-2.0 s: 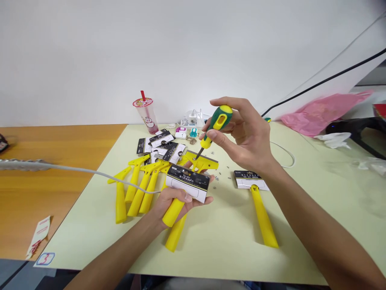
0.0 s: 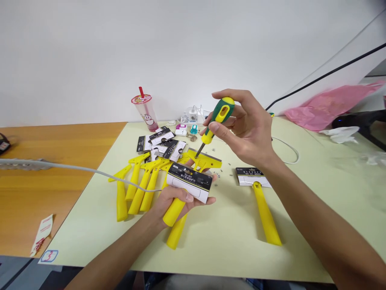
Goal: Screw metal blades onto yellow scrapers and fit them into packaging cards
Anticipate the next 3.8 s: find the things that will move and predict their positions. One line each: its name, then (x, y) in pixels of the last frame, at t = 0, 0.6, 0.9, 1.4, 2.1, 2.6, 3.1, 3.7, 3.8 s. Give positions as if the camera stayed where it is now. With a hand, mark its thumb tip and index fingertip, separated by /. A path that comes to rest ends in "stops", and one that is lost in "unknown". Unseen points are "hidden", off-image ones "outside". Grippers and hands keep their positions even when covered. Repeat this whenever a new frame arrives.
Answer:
green and yellow screwdriver: (218, 119) (218, 119) (218, 119) (217, 120) (219, 119) (210, 135) (202, 154) (209, 143) (211, 141)
yellow scraper with metal blade: (187, 187) (187, 186) (186, 186) (187, 186) (186, 186) (187, 185) (183, 182) stops
black and white packaging card: (189, 182) (190, 181) (189, 182) (190, 181) (189, 181) (190, 180) (186, 178) stops
left hand: (194, 200)/(198, 160) (193, 199)/(198, 159) (193, 198)/(198, 160) (193, 198)/(197, 158) (193, 198)/(196, 160) (192, 196)/(197, 161) (190, 192)/(195, 160) stops
right hand: (210, 130)/(213, 99) (210, 131)/(214, 99) (211, 129)/(213, 99) (210, 131)/(212, 100) (211, 132)/(214, 99) (204, 149)/(197, 123) (205, 158)/(185, 155) (206, 158)/(198, 137) (207, 157)/(200, 136)

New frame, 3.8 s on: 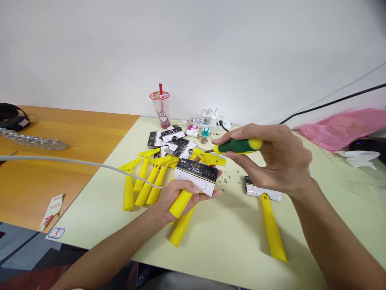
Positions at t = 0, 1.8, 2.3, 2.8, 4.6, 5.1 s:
green and yellow screwdriver: (236, 146) (236, 144) (236, 144) (235, 144) (237, 141) (249, 132)
right hand: (226, 161)/(229, 139) (225, 158)/(232, 135) (228, 155)/(233, 133) (226, 158)/(231, 134) (225, 156)/(236, 125) (235, 145)/(249, 117)

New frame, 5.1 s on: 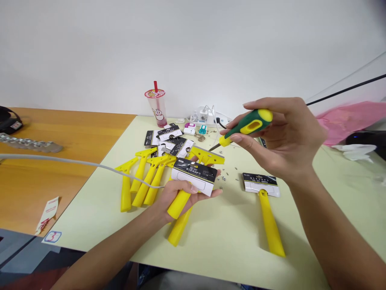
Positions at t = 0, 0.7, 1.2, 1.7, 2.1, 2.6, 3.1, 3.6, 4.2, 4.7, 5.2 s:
green and yellow screwdriver: (245, 126) (243, 128) (246, 126) (240, 129) (238, 131) (237, 131) (236, 133) (234, 135) (237, 136) (236, 137) (235, 140)
black and white packaging card: (194, 176) (190, 175) (193, 176) (198, 180) (200, 180) (200, 180) (199, 179) (200, 180) (200, 181) (200, 180) (197, 178)
left hand: (197, 192)/(205, 158) (194, 188)/(203, 157) (196, 191)/(203, 158) (202, 196)/(208, 161) (204, 195)/(207, 158) (204, 196)/(207, 158) (203, 194)/(208, 158) (204, 196)/(206, 157) (205, 195)/(207, 158) (205, 196)/(206, 160) (203, 193)/(204, 157)
right hand: (231, 140)/(245, 110) (230, 141)/(238, 109) (230, 142)/(243, 107) (226, 144)/(238, 110) (224, 147)/(235, 113) (224, 149)/(234, 113) (223, 150)/(232, 114) (221, 151)/(230, 119) (218, 148)/(224, 118) (217, 151)/(227, 125) (233, 151)/(218, 129)

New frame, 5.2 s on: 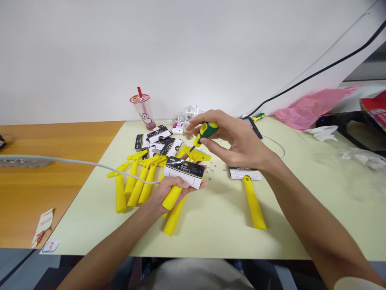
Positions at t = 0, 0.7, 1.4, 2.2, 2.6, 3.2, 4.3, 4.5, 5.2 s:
green and yellow screwdriver: (203, 134) (205, 134) (206, 136) (209, 132) (206, 133) (204, 134) (216, 135) (214, 140) (208, 137)
right hand: (204, 143)/(188, 126) (201, 141)/(193, 126) (195, 142)/(194, 132) (203, 140)/(198, 130) (198, 140)/(194, 126) (199, 142)/(196, 132) (207, 141)/(206, 136) (209, 148)/(203, 140) (204, 145)/(199, 138)

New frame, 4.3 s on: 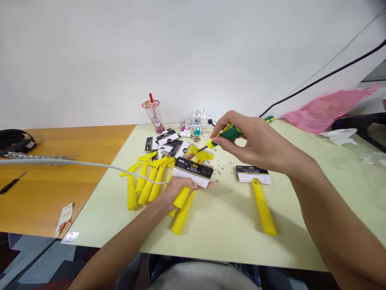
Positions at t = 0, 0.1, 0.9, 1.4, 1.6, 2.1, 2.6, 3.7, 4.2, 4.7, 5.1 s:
green and yellow screwdriver: (224, 136) (221, 141) (216, 138) (215, 138) (217, 138) (218, 142) (221, 138) (220, 141) stops
right hand: (215, 142)/(214, 138) (217, 148)/(211, 141) (212, 146)/(207, 139) (213, 146)/(205, 142) (213, 147)/(206, 139) (215, 147)/(211, 143) (210, 139)/(215, 137) (220, 146)/(211, 144) stops

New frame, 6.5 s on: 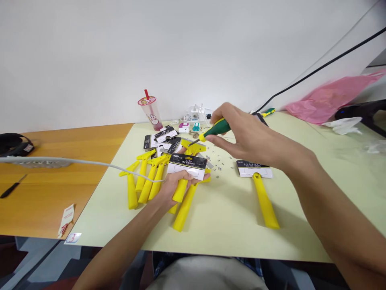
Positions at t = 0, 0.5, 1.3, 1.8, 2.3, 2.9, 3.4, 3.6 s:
right hand: (209, 140)/(210, 128) (203, 142)/(202, 130) (203, 136)/(204, 128) (199, 139)/(202, 129) (201, 141)/(200, 129) (198, 141)/(202, 129) (198, 141)/(198, 127) (208, 137)/(203, 129)

